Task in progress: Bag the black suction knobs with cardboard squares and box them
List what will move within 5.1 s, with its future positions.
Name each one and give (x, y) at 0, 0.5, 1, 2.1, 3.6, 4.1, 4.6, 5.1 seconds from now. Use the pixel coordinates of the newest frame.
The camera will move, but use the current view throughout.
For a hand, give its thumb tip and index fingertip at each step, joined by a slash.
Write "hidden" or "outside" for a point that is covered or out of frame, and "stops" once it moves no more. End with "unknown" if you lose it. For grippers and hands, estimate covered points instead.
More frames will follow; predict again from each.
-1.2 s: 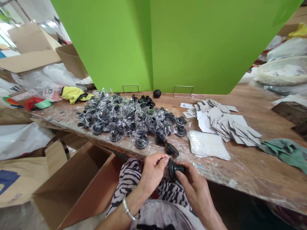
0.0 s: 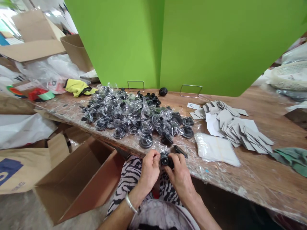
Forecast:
black suction knob: (165, 160) (164, 161) (165, 156) (162, 153) hidden hidden hidden hidden
black suction knob: (180, 151) (180, 151) (180, 151) (180, 151) (180, 151) (176, 156) (172, 161) (280, 173)
left hand: (160, 156)/(162, 158) (162, 159)/(160, 156) (164, 161)/(167, 156) (159, 158)/(166, 153) (148, 115)/(145, 115) (146, 140)/(148, 140) (174, 164)/(172, 168) (184, 170)/(179, 172)
right hand: (169, 163)/(166, 156) (173, 164)/(171, 165) (172, 165)/(171, 175) (167, 157)/(165, 157) (203, 167)/(197, 160) unknown

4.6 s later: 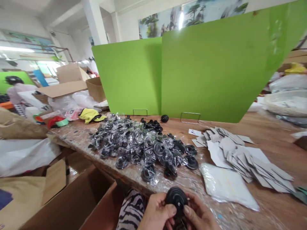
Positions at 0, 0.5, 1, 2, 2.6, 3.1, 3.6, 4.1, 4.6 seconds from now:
black suction knob: (177, 201) outside outside stops
bagged black suction knob: (191, 163) (191, 163) (191, 163) (193, 176) (183, 174) stops
black suction knob: (164, 118) (164, 118) (164, 118) (164, 118) (164, 118) (163, 117) (168, 131) (180, 205) (165, 202)
black suction knob: (166, 118) (166, 118) (166, 118) (166, 118) (166, 118) (165, 117) (173, 131) (189, 208) (199, 213)
left hand: (179, 205)/(178, 209) (192, 214)/(187, 216) (192, 222)/(187, 227) (177, 222)/(176, 225) (175, 188)/(178, 190) unknown

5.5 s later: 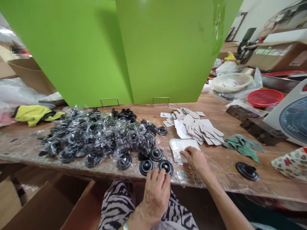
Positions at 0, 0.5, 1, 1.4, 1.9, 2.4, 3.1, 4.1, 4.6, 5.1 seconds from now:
small clear plastic bag: (179, 153) (182, 157) (185, 161) (192, 171) (159, 183) (144, 211) (151, 194) (139, 199) (143, 203) (147, 198)
left hand: (168, 182)/(171, 174) (187, 176)/(182, 161) (186, 175)/(181, 161) (178, 168)/(185, 166) (125, 164)/(155, 171) (149, 192)/(149, 201) (140, 201)/(140, 205) (142, 202)/(131, 213) (139, 193)/(140, 200) (140, 184)/(142, 189)

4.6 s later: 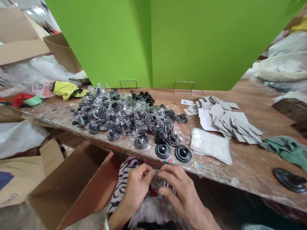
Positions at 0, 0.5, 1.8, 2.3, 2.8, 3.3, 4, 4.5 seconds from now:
black suction knob: (183, 153) (182, 153) (174, 192) (174, 188) (174, 186) (178, 183) (171, 172) (166, 168)
small clear plastic bag: (157, 180) (161, 176) (164, 173) (167, 175) (169, 176) (173, 177) (167, 177) (170, 175)
left hand: (154, 171)/(155, 177) (155, 163)/(156, 168) (164, 169)/(161, 176) (160, 169)/(158, 178) (169, 170)/(166, 182) (170, 174)/(169, 185) (167, 169)/(164, 167) (166, 169)/(160, 165)
right hand: (157, 186)/(156, 179) (184, 153)/(185, 148) (183, 195)/(174, 180) unknown

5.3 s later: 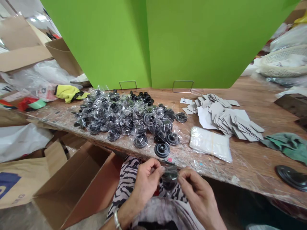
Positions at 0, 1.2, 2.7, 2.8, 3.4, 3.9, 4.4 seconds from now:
black suction knob: (162, 149) (163, 148) (184, 152) stops
black suction knob: (169, 179) (193, 133) (183, 127) stops
small clear plastic bag: (169, 177) (196, 136) (184, 128) stops
small stack of cardboard squares: hidden hidden (223, 116) (223, 117) (164, 159) (153, 165) (153, 166)
white paper sheet: (204, 118) (204, 118) (204, 118) (204, 118) (204, 118) (210, 112) (228, 99)
left hand: (163, 167)/(161, 174) (163, 153)/(165, 146) (174, 157)/(179, 149) (169, 158)/(172, 152) (167, 152)/(168, 149) (159, 157)/(158, 156) (157, 157)/(157, 156)
right hand: (179, 176)/(181, 186) (201, 133)/(203, 138) (215, 121)/(215, 121) (219, 121)/(216, 123) (173, 169)/(167, 166) (233, 104)/(223, 105) (230, 99)/(227, 103)

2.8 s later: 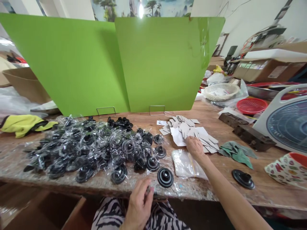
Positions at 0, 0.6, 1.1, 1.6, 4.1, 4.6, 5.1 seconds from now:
small stack of cardboard squares: (190, 136) (144, 192) (134, 204) (134, 205) outside outside outside
white paper sheet: (177, 137) (177, 137) (181, 133) (190, 123) hidden outside hidden
left hand: (150, 189)/(153, 181) (147, 183)/(148, 179) (139, 191)/(140, 189) (138, 191)/(139, 190) outside outside outside/(43, 222)
right hand: (189, 140)/(187, 142) (153, 203)/(148, 202) (193, 126)/(188, 127) (190, 123)/(189, 126) unknown

